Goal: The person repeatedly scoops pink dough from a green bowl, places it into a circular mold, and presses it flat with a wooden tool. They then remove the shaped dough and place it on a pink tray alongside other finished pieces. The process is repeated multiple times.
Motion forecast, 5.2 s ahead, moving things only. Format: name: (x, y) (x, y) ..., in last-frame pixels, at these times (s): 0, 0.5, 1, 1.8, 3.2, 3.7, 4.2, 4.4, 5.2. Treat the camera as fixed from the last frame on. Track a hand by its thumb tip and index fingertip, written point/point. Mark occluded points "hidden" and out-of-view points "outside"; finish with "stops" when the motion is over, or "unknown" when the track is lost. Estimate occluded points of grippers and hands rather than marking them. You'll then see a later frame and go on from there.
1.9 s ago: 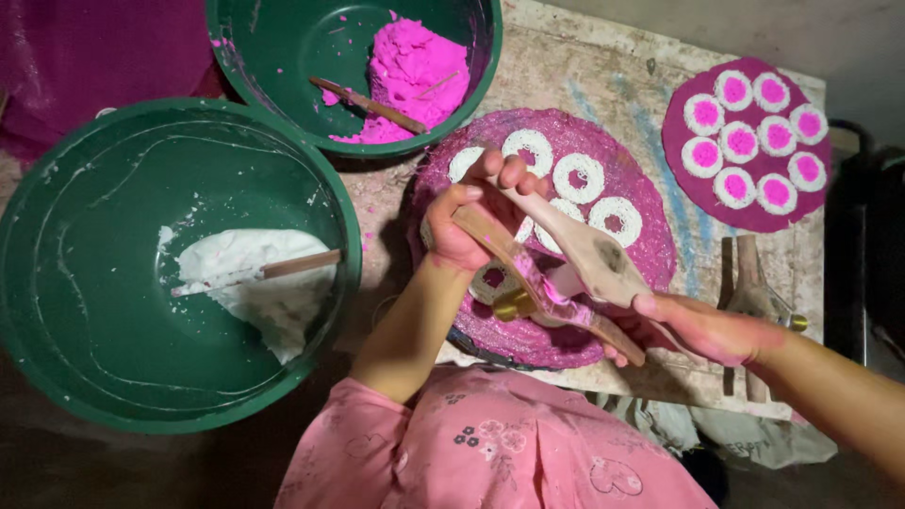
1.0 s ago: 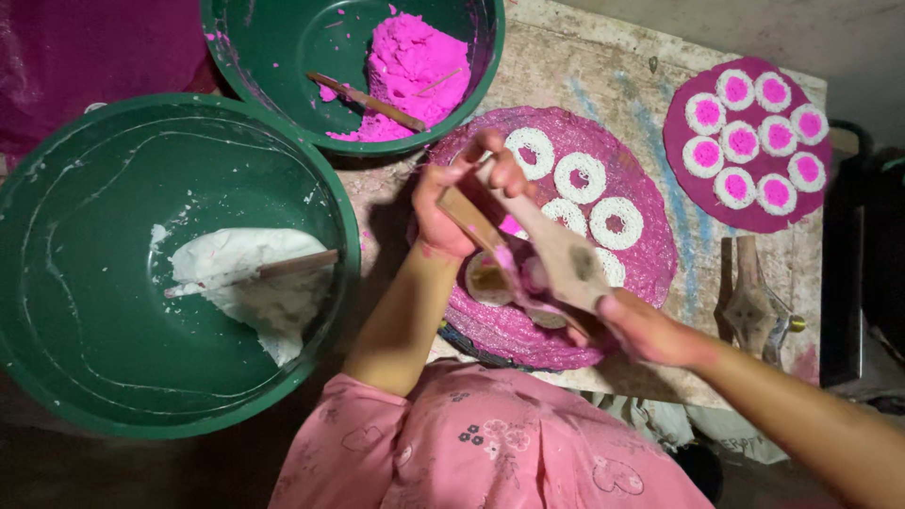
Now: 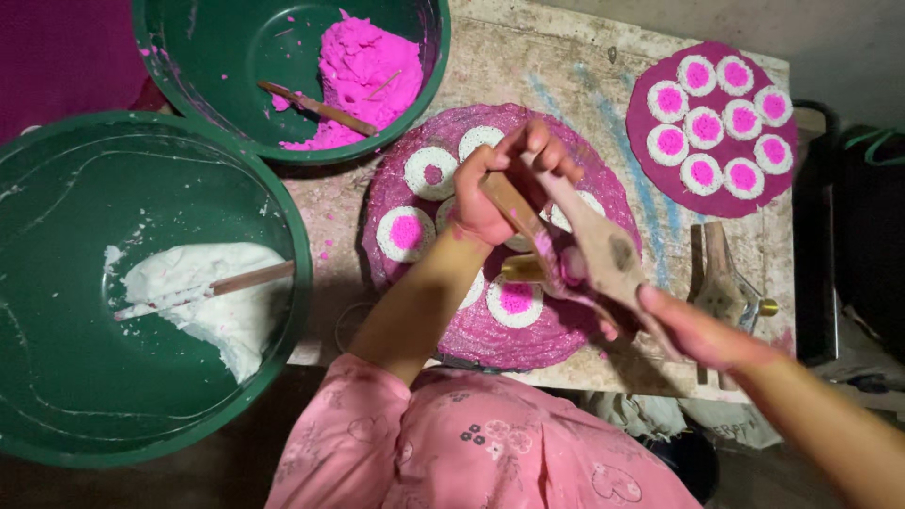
wooden dough press with brass nozzle: (587, 257) (573, 201) (608, 232) (632, 248) (592, 140) (567, 118) (518, 108) (523, 110) (428, 147)
left hand: (501, 162)/(525, 157) (502, 73)/(520, 84) (557, 114)/(578, 114) (586, 146)/(623, 163) outside/(556, 6) outside outside outside (210, 0)/(255, 47)
right hand: (641, 291)/(599, 317) (618, 212)/(614, 252) (689, 254)/(646, 289) (707, 290)/(698, 318) (657, 147)/(658, 179) (627, 114)/(616, 149) (553, 110)/(559, 131) (556, 113)/(566, 140) (414, 167)/(439, 174)

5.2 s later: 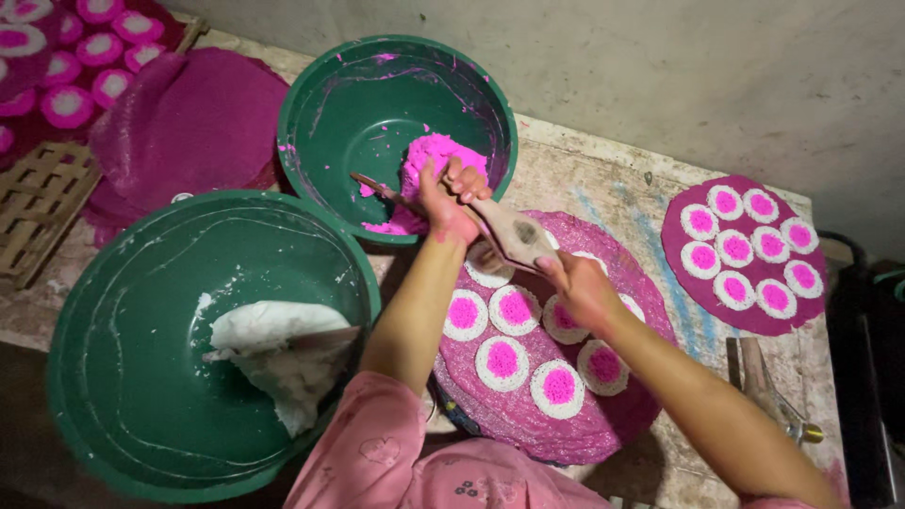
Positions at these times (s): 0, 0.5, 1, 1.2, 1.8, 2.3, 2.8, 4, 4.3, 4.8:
wooden dough press with brass nozzle: (513, 236) (545, 261) (761, 476) (707, 493) (749, 504) stops
pink mesh sheet with white-and-pink dough rounds: (544, 332) (544, 332) (544, 332) (544, 332) (544, 332) (537, 336) (533, 338) (750, 261) (691, 240) (685, 241)
left hand: (431, 146)/(450, 173) (421, 178)/(480, 172) (464, 379)/(460, 357) (472, 372)/(466, 351) (476, 351)/(468, 333) (514, 338)/(507, 334) (535, 337)/(531, 327) (842, 210)/(843, 207) (773, 197)/(753, 163) (619, 336)/(618, 311)
right hand: (537, 252)/(543, 258) (586, 308)/(565, 298) outside outside (740, 446)/(752, 426) (744, 396)/(753, 391) (751, 387)/(763, 382) outside outside outside

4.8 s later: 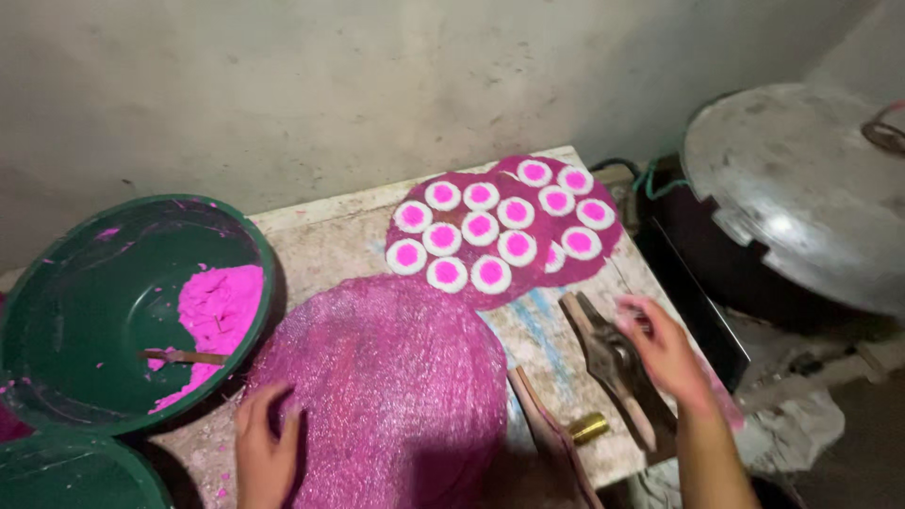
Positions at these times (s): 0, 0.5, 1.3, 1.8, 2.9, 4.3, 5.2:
wooden dough press with brass nozzle: (552, 436) (552, 436) (560, 434) (551, 358) outside (59, 397) (10, 351)
plastic ring mold: hidden outside outside outside (330, 460) stops
wooden spatula with pink stains: (185, 356) (185, 356) (185, 356) (185, 356) (185, 356) (185, 356) (64, 363)
left hand: (299, 408)/(284, 385) outside/(283, 508) outside outside outside outside outside
right hand: (620, 320)/(617, 302) (627, 459)/(674, 425) outside/(539, 489) outside/(460, 501) outside outside outside

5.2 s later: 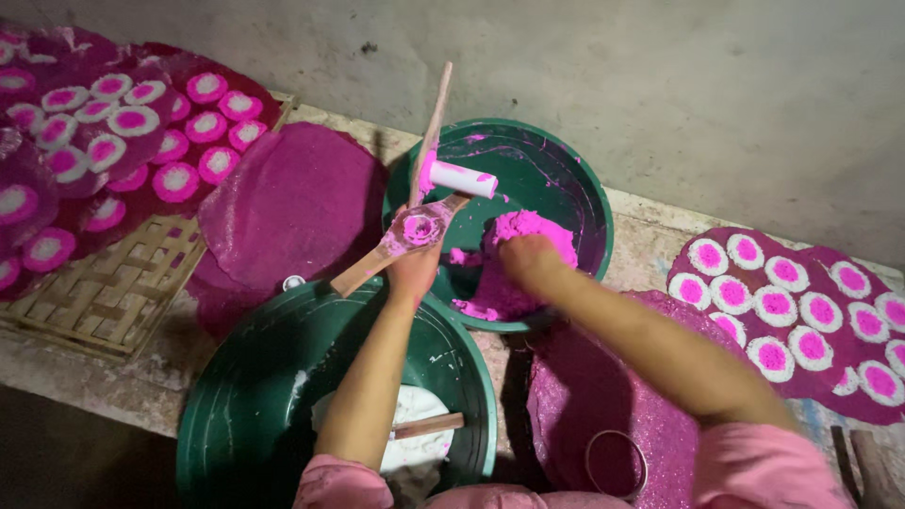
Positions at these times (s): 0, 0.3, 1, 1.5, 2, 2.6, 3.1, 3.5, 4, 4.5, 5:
wooden dough press with brass nozzle: (421, 219) (422, 217) (422, 219) (425, 221) (419, 222) (405, 212) (412, 214) (421, 222) (495, 255) (485, 255) (478, 234)
wooden spatula with pink stains: (474, 257) (491, 260) (543, 269) (543, 269) (518, 286) (523, 294) (528, 301) (532, 307) (575, 251) (576, 263) (592, 257)
thin wooden stick: hidden hidden (578, 243) (575, 222) stops
lump of pink dough: (529, 243) (529, 243) (529, 243) (529, 243) (529, 243) (521, 277) (529, 262) (546, 290) stops
left hand: (445, 218)/(428, 203) (445, 218)/(425, 201) (447, 221)/(428, 203) (447, 221)/(428, 207) (441, 224)/(416, 207) (427, 214)/(412, 205) (434, 219)/(426, 216) (447, 223)/(428, 204) (515, 270)/(508, 223) (505, 253)/(501, 228) (505, 251)/(497, 231)
right hand: (497, 249)/(500, 252) (519, 270)/(527, 269) (585, 204)/(567, 224) (601, 157)/(629, 128) (531, 309)/(537, 304) (480, 236)/(489, 235) (516, 291)/(520, 288) (548, 320)/(522, 302) (618, 257)/(601, 244) (644, 272)/(610, 258) (671, 276)/(641, 254)

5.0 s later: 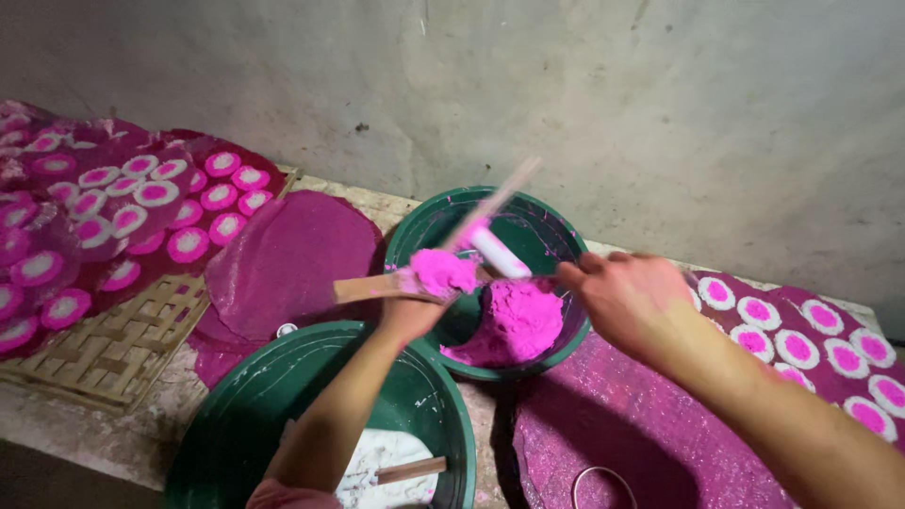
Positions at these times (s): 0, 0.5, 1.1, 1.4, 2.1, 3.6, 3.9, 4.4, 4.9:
wooden dough press with brass nozzle: (438, 271) (470, 306) (444, 286) (455, 288) (457, 287) (474, 453) outside outside outside
wooden spatula with pink stains: (526, 281) (503, 313) (544, 297) (501, 284) (463, 237) (532, 325) stops
left hand: (462, 285)/(456, 269) (479, 323)/(477, 307) (465, 296)/(468, 279) (473, 293)/(464, 254) (470, 286)/(457, 261) (501, 482)/(489, 438) outside outside outside/(658, 488)
right hand: (589, 293)/(565, 276) (543, 325)/(524, 317) (575, 309)/(550, 295) (564, 288)/(553, 280) (530, 308)/(510, 267) (584, 487)/(553, 445) outside outside outside

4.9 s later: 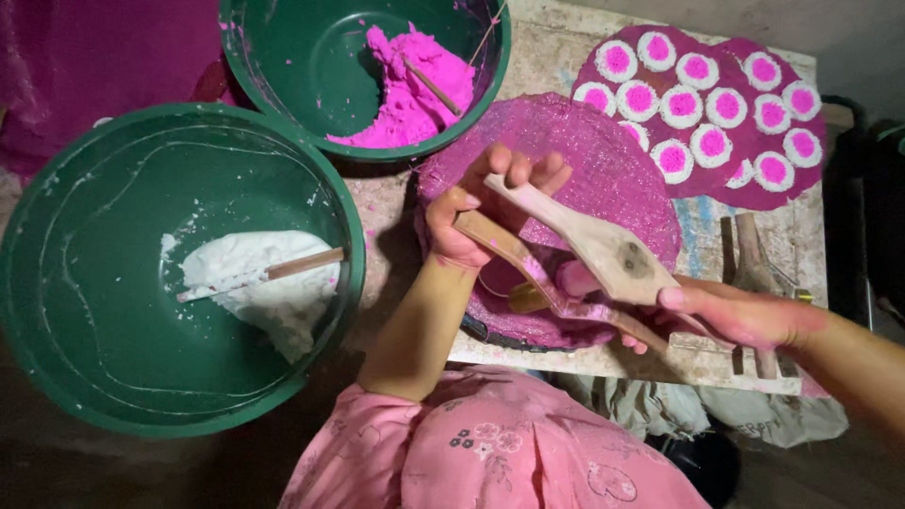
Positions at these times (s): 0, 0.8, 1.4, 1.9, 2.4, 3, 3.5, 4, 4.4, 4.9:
wooden dough press with brass nozzle: (591, 266) (533, 248) (523, 246) (701, 255) (756, 298) (731, 296) (594, 286) (521, 244) (538, 234) (522, 242)
plastic ring mold: (502, 274) (502, 274) (502, 274) (512, 267) (487, 218) (495, 249) (499, 266) stops
left hand: (467, 204)/(497, 174) (419, 184)/(437, 177) (412, 170)/(429, 173) (518, 276)/(508, 200) (502, 254)/(467, 180) (501, 286)/(506, 275) (495, 212)/(530, 172) (381, 160)/(419, 179) (421, 157)/(445, 178) (407, 160)/(430, 182)
right hand: (663, 290)/(614, 295) (578, 266)/(584, 312) (561, 270)/(569, 301) (777, 299)/(710, 286) (812, 373)/(695, 322) (780, 359)/(677, 327) (646, 334)/(600, 340) (554, 266)/(553, 284) (569, 258)/(587, 278) (556, 262)/(561, 282)

